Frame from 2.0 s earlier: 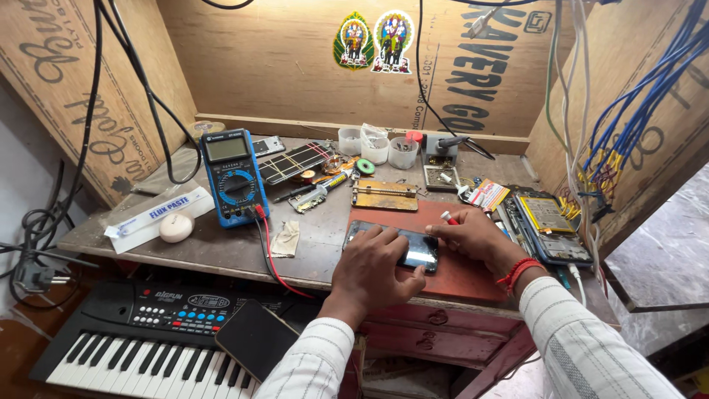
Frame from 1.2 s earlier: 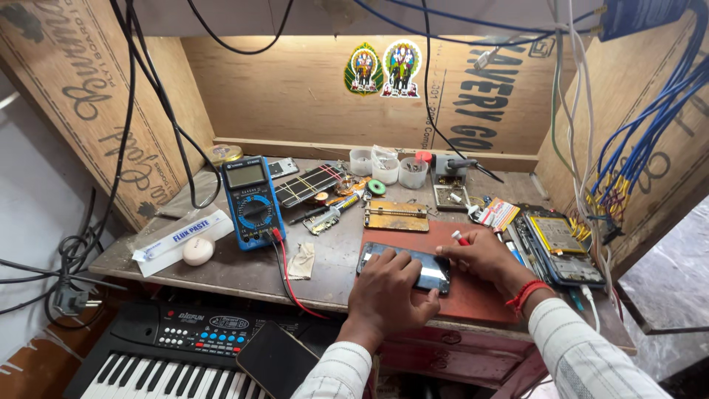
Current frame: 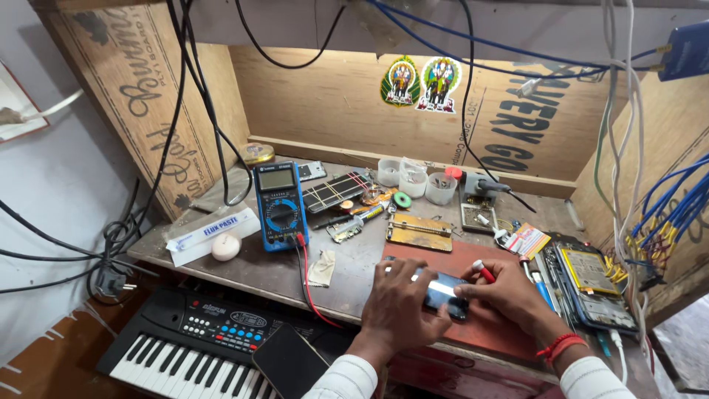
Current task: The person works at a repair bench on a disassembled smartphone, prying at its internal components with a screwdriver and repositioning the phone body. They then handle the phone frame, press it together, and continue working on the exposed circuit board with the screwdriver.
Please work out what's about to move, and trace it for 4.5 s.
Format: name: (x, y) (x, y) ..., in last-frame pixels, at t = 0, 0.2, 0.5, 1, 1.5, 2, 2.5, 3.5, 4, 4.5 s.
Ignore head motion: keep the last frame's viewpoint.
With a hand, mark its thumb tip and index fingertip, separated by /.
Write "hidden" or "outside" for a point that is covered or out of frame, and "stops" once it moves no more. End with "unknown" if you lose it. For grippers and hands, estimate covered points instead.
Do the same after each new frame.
black smartphone: (427, 287) (428, 286) (429, 288) (466, 274) (497, 299) (508, 282) stops
red-handled screwdriver: (485, 273) (481, 277) (473, 283) (505, 267) (530, 307) (514, 288) (513, 262) (445, 270) stops
left hand: (441, 308)/(430, 277) (414, 277)/(393, 241) (417, 277)/(396, 242) (424, 285)/(405, 248) (430, 285)/(412, 253) (430, 286)/(413, 256) (431, 286)/(415, 257) (376, 239)/(372, 240) (344, 233)/(344, 236) (346, 241)/(342, 244)
right hand: (460, 293)/(461, 285) (455, 306)/(458, 278) (444, 321)/(458, 279) (500, 307)/(497, 261) (516, 340)/(548, 320) (487, 307)/(533, 300) (492, 266)/(502, 257) (431, 260)/(437, 256) (427, 265)/(434, 261) (428, 264)/(434, 262)

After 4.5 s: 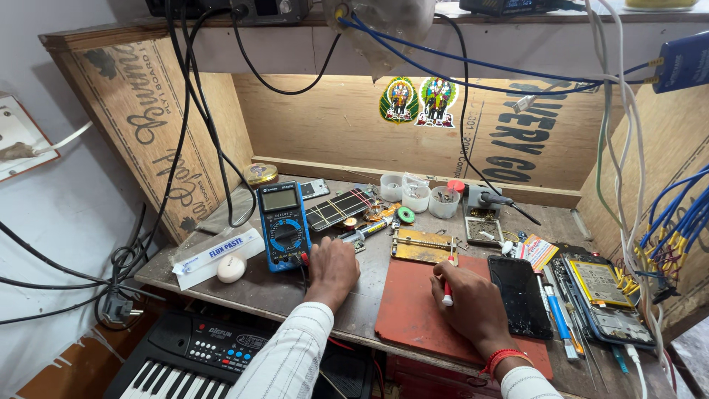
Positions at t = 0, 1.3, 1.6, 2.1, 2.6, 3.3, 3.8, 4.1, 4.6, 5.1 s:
red-handled screwdriver: (449, 286) (481, 268) (476, 274) (455, 293) (449, 296) (470, 273) (468, 275) (464, 275) (475, 272) (466, 276)
main phone circuit board: (352, 241) (432, 299) (433, 302) (424, 298) (424, 300) (430, 304) (429, 302) stops
left hand: (351, 257)/(347, 260) (429, 310)/(423, 293) (424, 315)/(426, 281) (423, 315)/(422, 274) (423, 312)/(421, 274) (417, 312)/(418, 269) (420, 307)/(415, 266) (422, 309)/(416, 266) (439, 314)/(417, 267) (439, 316)/(416, 266)
right hand: (434, 279)/(441, 276) (465, 256)/(469, 253) (460, 265)/(459, 260) (438, 305)/(434, 279) (434, 315)/(427, 284) (451, 284)/(457, 256) (457, 279)/(457, 259) (455, 281)/(455, 261) (473, 272)/(471, 260) (457, 280)/(454, 268)

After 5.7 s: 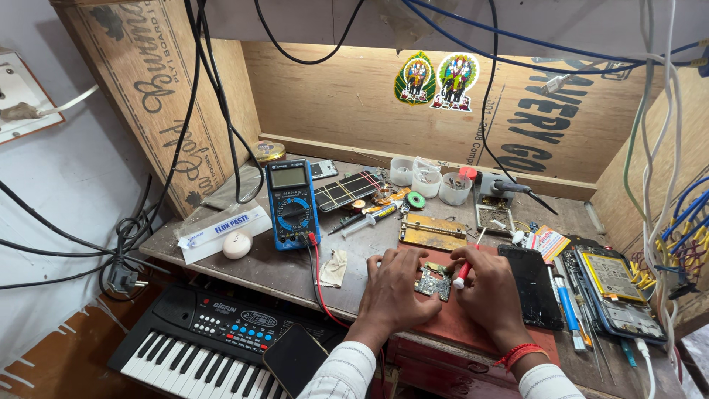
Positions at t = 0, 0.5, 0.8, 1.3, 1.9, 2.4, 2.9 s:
red-handled screwdriver: (465, 268) (468, 269) (468, 266) (462, 268) (467, 267) (491, 255) (473, 256)
right hand: (459, 276)/(454, 259) (461, 275)/(456, 259) (461, 274)/(458, 258) (466, 273)/(454, 257) (454, 271)/(457, 255) (480, 266)/(476, 244) (469, 259)/(484, 221)

